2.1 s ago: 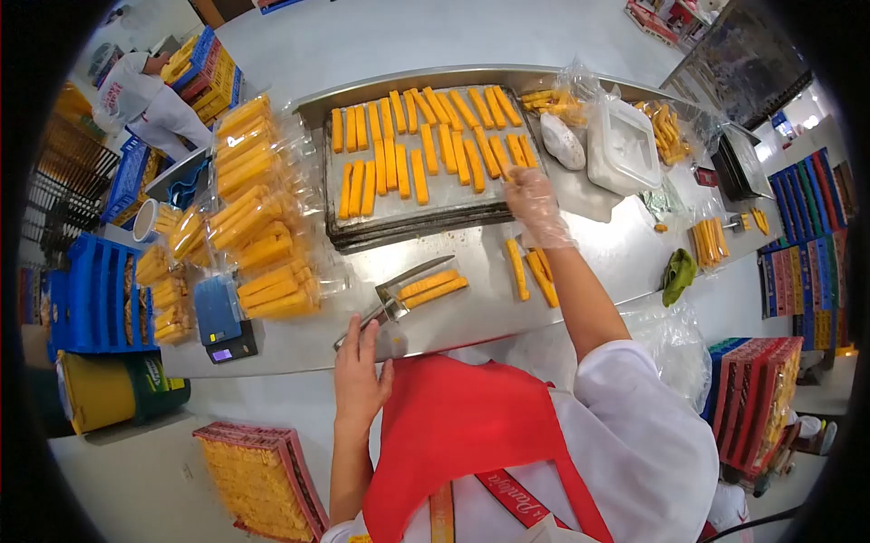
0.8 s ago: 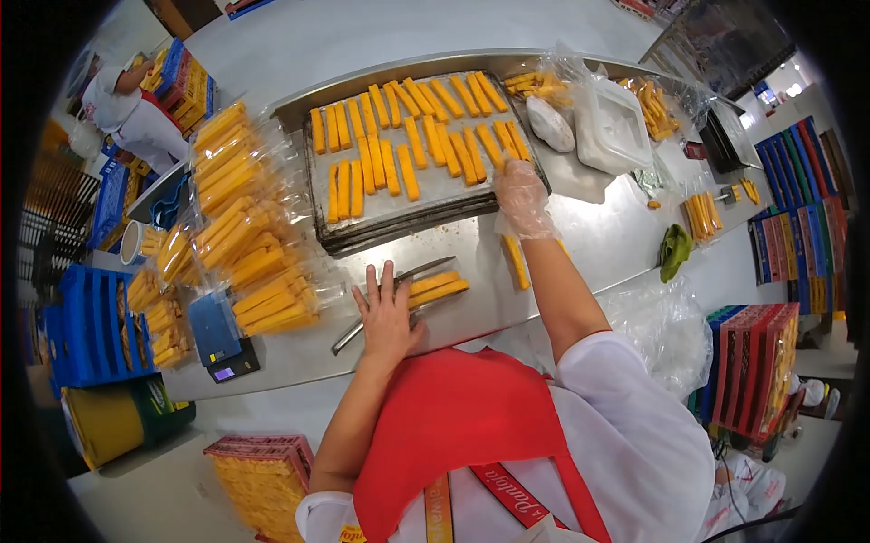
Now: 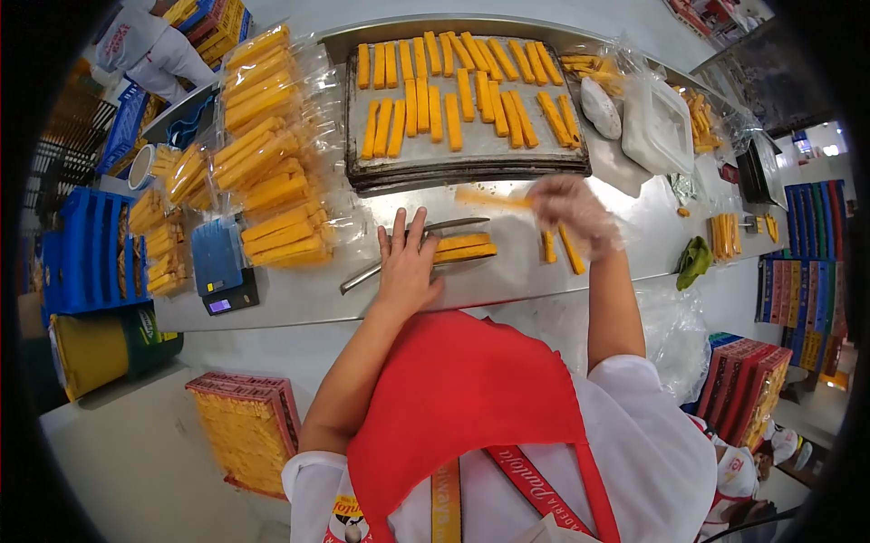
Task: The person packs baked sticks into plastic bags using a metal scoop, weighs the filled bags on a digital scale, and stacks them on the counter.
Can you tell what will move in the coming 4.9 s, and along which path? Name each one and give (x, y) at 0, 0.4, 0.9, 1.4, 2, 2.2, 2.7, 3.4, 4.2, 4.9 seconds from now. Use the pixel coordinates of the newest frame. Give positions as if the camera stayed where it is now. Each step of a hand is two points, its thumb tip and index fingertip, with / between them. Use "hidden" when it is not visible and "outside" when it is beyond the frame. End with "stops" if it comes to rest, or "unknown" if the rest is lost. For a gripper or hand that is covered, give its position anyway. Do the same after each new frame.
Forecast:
yellow baked stick: (492, 200) (479, 228) (459, 228) (467, 229) stops
yellow baked stick: (572, 250) (572, 250) (572, 250) (572, 250) (567, 230) (563, 233) stops
left hand: (438, 279)/(435, 239) (438, 280)/(437, 243) (448, 276)/(442, 227) stops
right hand: (540, 190)/(541, 193) (510, 211)/(513, 222) (476, 222)/(493, 223) (615, 190)/(614, 193) (570, 257)/(574, 259) (565, 257)/(575, 255) (578, 237)/(598, 222) (585, 233)/(605, 213) (522, 131)/(533, 138) (543, 130)/(547, 135)

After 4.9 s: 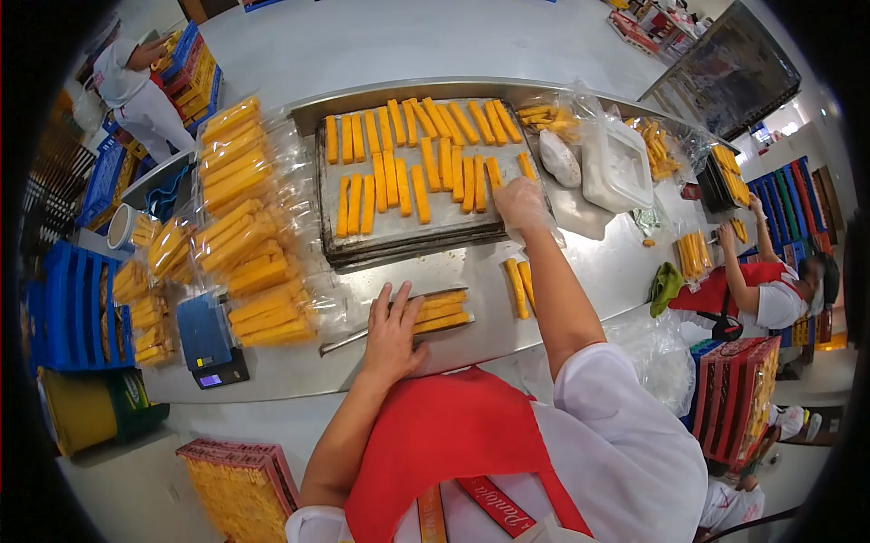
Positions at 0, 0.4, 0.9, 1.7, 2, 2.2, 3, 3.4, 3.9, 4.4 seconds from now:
bunch of yellow baked sticks: (480, 182) (476, 175) (481, 177) (443, 311) (438, 312) (436, 309) (417, 309) stops
bunch of yellow baked sticks: (444, 164) (444, 164) (444, 164) (444, 164) (444, 164) (444, 164) (439, 158) (458, 167) (442, 163) (457, 291)
left hand: (422, 346)/(420, 299) (422, 346)/(420, 299) (423, 345)/(421, 299) (423, 342)/(412, 291) (423, 342)/(413, 292) (425, 342)/(412, 291) (424, 342)/(416, 293) (423, 343)/(417, 293) (424, 344)/(415, 293) (425, 340)/(401, 283)
right hand: (506, 192)/(510, 195) (476, 201)/(498, 197) (486, 201)/(507, 194) (475, 300)/(476, 281) (469, 301)/(474, 295) (462, 313)/(467, 295) (442, 179)/(453, 170) (470, 185)/(479, 170) (438, 178)/(460, 171) (484, 310)/(467, 275)

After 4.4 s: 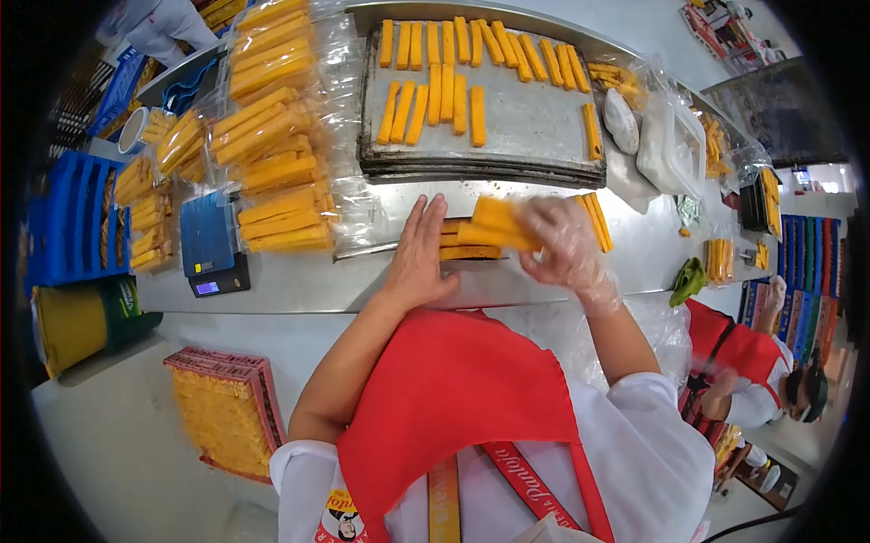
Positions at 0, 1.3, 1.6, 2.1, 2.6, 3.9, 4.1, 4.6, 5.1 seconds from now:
clear plastic packing bag: hidden hidden hidden hidden hidden hidden hidden (597, 395) (627, 401)
clear bag of small sachets: (688, 209) (688, 209) (688, 209) (685, 208) (677, 216) (670, 204) stops
left hand: (455, 271)/(445, 203) (473, 260)/(468, 202) (469, 270)/(457, 210) (460, 286)/(441, 227) (465, 265)/(449, 206) (617, 396)/(633, 392) (604, 375)/(617, 372) (617, 378)/(614, 377) (650, 369)/(648, 364)
right hand: (528, 252)/(521, 210) (661, 248)/(660, 248) (677, 224)/(682, 217) (670, 199)/(680, 194) (683, 246)/(680, 242) (596, 390)/(598, 384) (581, 412)/(579, 407) (597, 406)/(603, 400) (645, 395)/(635, 395)

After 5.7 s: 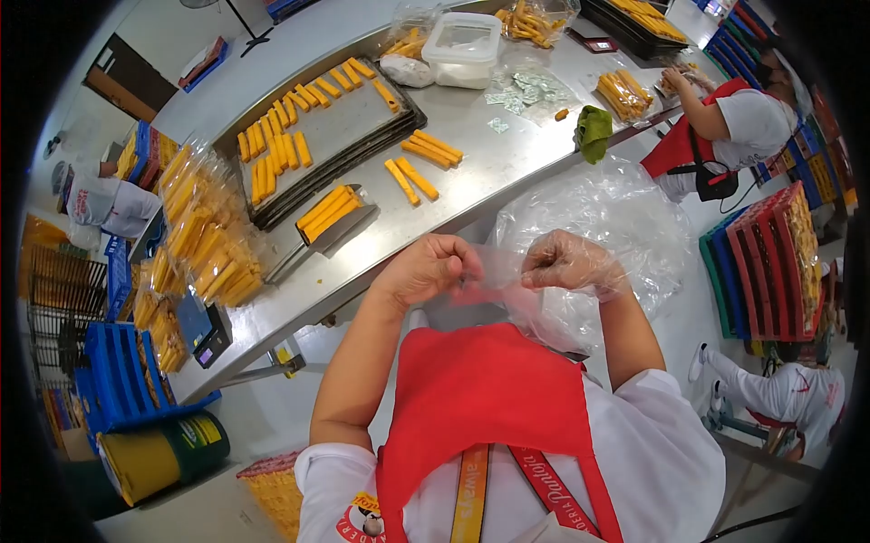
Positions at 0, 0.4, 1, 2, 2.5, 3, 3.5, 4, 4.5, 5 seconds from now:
metal scoop: (334, 224) (334, 224) (334, 224) (334, 221) (368, 239) (373, 246) (379, 229) (412, 237) (411, 217) (347, 211)
clear plastic packing bag: (495, 278) (478, 260) (456, 284) (271, 328) (301, 281) (319, 265) (326, 246) (361, 244) (339, 299) (189, 329)
bunch of yellow baked sticks: (329, 213) (329, 213) (329, 213) (329, 213) (362, 237) (366, 245) (371, 229) hidden hidden hidden
left hand: (453, 265)/(467, 262) (447, 256)/(455, 238) (413, 302)/(417, 269) (220, 370)/(205, 328) (295, 296)/(290, 273) (324, 269)/(323, 232) (349, 251)/(351, 201) (380, 252)/(384, 224) (303, 319)/(290, 287) (183, 339)/(162, 335)
right hand: (527, 287)/(529, 285) (513, 238)/(518, 242) (443, 262)/(459, 263) (299, 230)/(307, 254) (391, 236)/(397, 252) (395, 235)/(407, 248) (396, 239)/(402, 233) (415, 229)/(431, 218) (437, 212)/(437, 206) (370, 190)/(381, 186)

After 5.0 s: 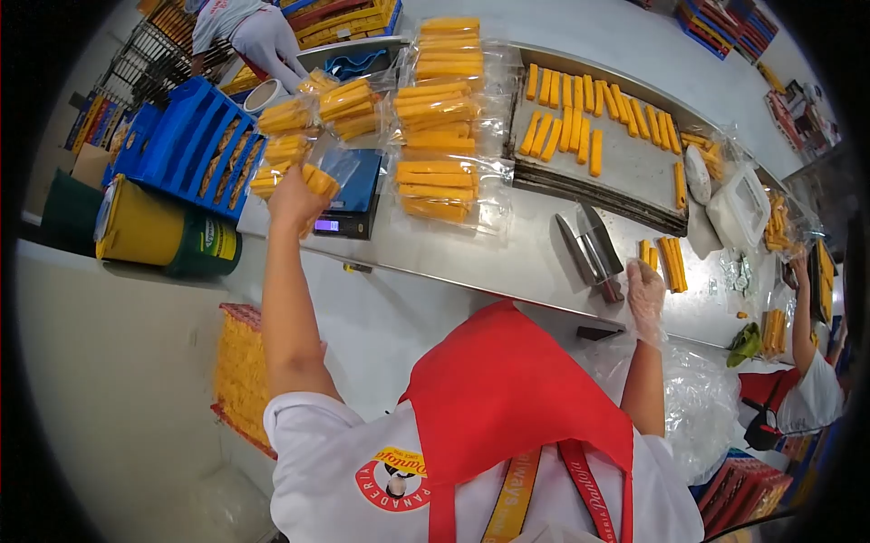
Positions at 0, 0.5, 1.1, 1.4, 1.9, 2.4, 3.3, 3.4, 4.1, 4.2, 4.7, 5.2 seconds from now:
metal scoop: (593, 247) (593, 247) (593, 247) (593, 247) (593, 247) (593, 247) (593, 247) (593, 247) (593, 247) (586, 243) (563, 238) (568, 244)
clear plastic packing bag: (319, 176) (346, 175) (351, 170) (351, 170) (351, 170) (351, 170) (279, 140) (286, 129) stops
yellow baked stick: (595, 152) (595, 152) (595, 152) (595, 152) (595, 152) (595, 152) (595, 152) (595, 152) (595, 152) (595, 152) (598, 152) (622, 139)
left hand: (328, 200)/(302, 172) (336, 167)/(304, 137) (412, 400)/(406, 406) (378, 345)/(364, 338) (388, 346)/(377, 339) (279, 243)/(253, 237) (261, 160)/(257, 130) (260, 146)/(264, 121) (358, 111)/(348, 68) (523, 209)/(521, 152) (572, 263)/(578, 227) (566, 264)/(571, 228)
right hand: (633, 263)/(635, 261) (653, 291)/(665, 288) (641, 275)/(649, 279) (642, 276)/(651, 277) (641, 278)/(650, 277) (645, 275)/(661, 274) (645, 278)/(657, 277) (643, 275)/(655, 276) (625, 268)/(639, 260) (601, 268)/(607, 262) (597, 170)/(604, 164) (578, 139)/(590, 140)

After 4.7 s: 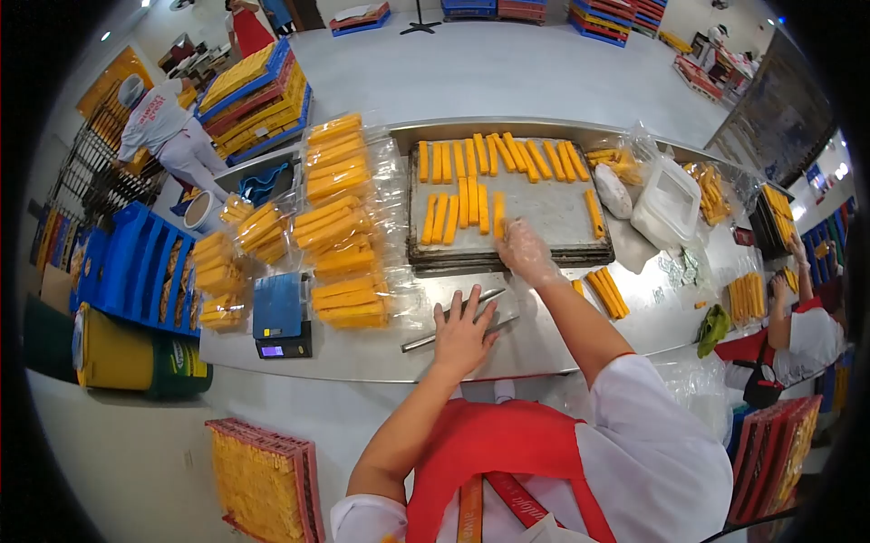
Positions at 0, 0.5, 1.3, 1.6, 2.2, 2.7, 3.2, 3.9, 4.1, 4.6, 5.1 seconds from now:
yellow baked stick: (499, 214) (522, 191) stops
bunch of yellow baked sticks: (473, 204) (477, 191) (501, 315) (499, 316) (499, 316) (499, 316) (499, 316) (499, 316) hidden hidden hidden
bunch of yellow baked sticks: (439, 219) (439, 219) (439, 219) (439, 219) (479, 218) (483, 218) (474, 220) (531, 301) (512, 319) stops
right hand: (499, 237)/(506, 227) (474, 211)/(487, 205) (517, 302)/(524, 305) (440, 233)/(459, 220) (497, 229)/(502, 207) (506, 224)/(519, 225) (483, 246)/(496, 226) (553, 314)/(548, 277) (541, 334)/(528, 301) (532, 328)/(532, 304) (570, 212)/(574, 204)

